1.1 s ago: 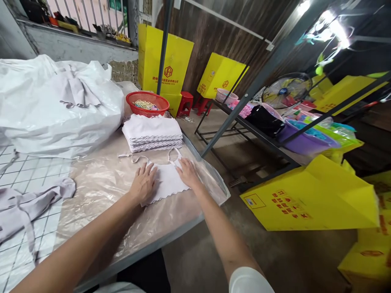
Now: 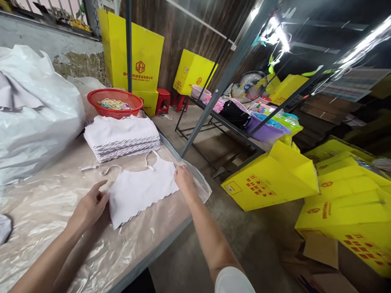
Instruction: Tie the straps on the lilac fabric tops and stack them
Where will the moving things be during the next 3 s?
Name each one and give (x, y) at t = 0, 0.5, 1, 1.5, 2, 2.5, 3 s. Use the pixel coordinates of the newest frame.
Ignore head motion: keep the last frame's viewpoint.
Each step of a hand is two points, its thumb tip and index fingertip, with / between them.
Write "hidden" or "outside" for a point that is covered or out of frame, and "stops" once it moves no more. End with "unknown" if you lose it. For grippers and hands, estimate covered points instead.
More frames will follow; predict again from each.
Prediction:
left hand: (109, 192)/(108, 186) (166, 166)/(167, 165) (169, 167)/(171, 167) (174, 165)/(172, 165) (177, 164)/(175, 164) (176, 164)/(175, 167) (174, 175)/(176, 169)
right hand: (177, 171)/(175, 171) (181, 183)/(183, 184) (181, 184)/(181, 183) (184, 183)/(182, 185) (186, 181)/(184, 186) (184, 182)/(182, 184) (187, 180)/(184, 176)

